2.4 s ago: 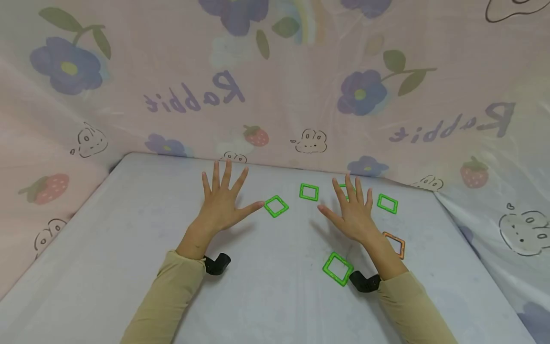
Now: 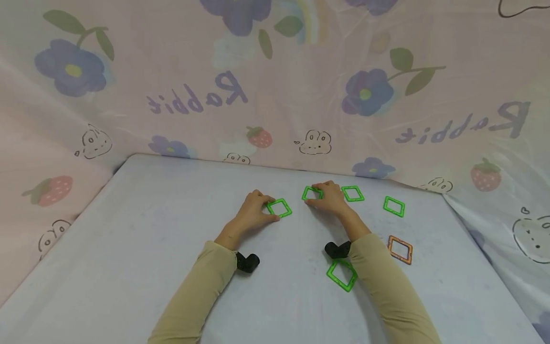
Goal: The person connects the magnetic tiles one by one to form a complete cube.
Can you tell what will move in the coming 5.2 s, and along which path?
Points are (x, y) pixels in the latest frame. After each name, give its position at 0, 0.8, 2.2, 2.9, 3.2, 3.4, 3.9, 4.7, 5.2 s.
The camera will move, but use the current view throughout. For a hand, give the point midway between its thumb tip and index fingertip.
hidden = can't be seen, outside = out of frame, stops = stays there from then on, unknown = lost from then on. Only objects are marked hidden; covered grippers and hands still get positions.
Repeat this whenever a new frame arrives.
green square magnetic tile: (312, 194) (314, 200) (305, 206) (300, 204) (298, 206) (297, 206) (297, 205) (295, 200) (294, 200)
right hand: (313, 194) (316, 199) (307, 202) (304, 200) (302, 203) (301, 203) (303, 199) stops

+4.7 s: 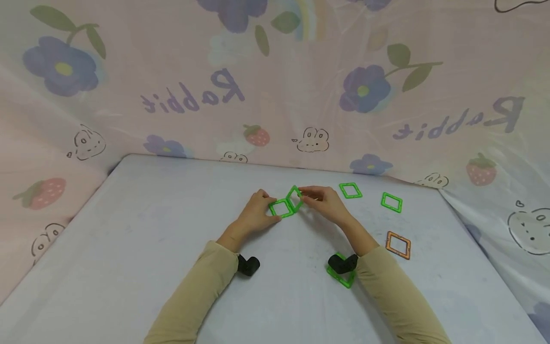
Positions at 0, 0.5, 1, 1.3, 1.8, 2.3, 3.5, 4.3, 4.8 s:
right hand: (302, 194) (301, 194) (300, 195) (301, 195) (300, 195) (300, 197) (304, 200) (321, 217) (329, 237)

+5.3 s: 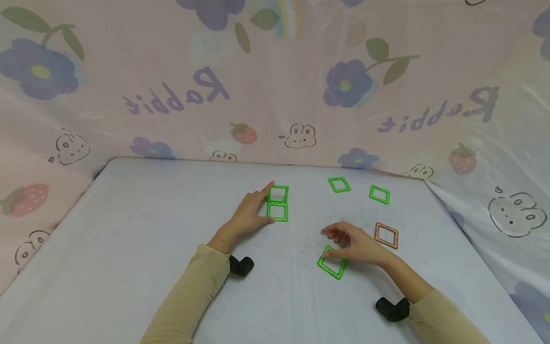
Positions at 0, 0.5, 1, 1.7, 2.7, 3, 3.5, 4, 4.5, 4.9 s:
green square magnetic tile: (333, 263) (333, 263) (332, 261) (331, 261) (321, 241) (318, 235) (314, 230) (311, 226) (307, 221) (307, 216)
right hand: (327, 245) (330, 255) (328, 263) (327, 261) (318, 239) (319, 233) (317, 227) (315, 223) (314, 220) (314, 215)

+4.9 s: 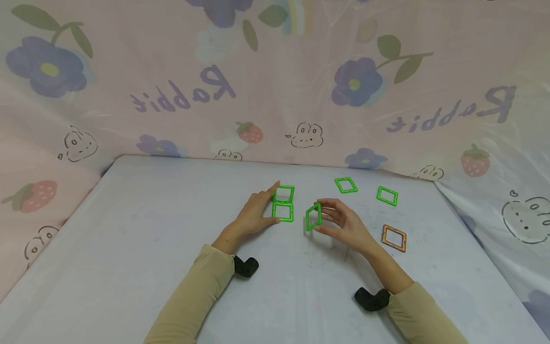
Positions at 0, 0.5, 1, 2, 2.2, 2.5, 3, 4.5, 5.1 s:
green square magnetic tile: (313, 217) (311, 210) (307, 208) (300, 207) (300, 207) (299, 207) stops
right hand: (320, 216) (317, 210) (313, 206) (306, 206) (305, 206) (304, 206) (302, 204) stops

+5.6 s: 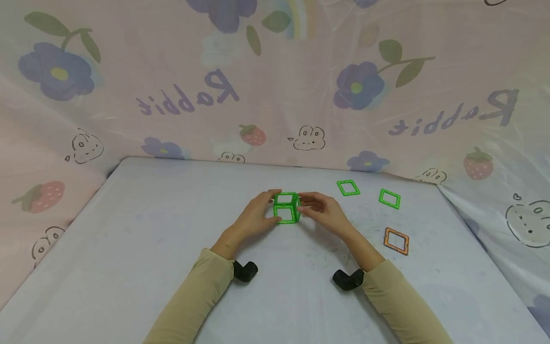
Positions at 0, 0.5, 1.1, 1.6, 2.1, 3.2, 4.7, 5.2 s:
green square magnetic tile: (286, 200) (284, 200) (282, 200) (279, 200) (279, 201) (279, 206) stops
green square magnetic tile: (297, 207) (296, 206) (295, 204) (295, 203) (295, 202) (291, 200) (287, 196) (287, 197)
left hand: (283, 205) (283, 202) (281, 201) (279, 196) stops
right hand: (301, 203) (302, 203) (302, 202) (303, 201) (303, 200) (301, 199) (299, 194) (309, 192)

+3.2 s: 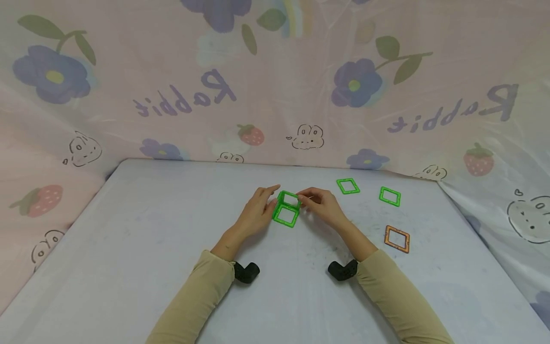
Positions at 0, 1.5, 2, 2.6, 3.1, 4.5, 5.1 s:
right hand: (300, 198) (298, 193) (309, 192) (328, 187) (338, 183) (349, 184) (349, 186)

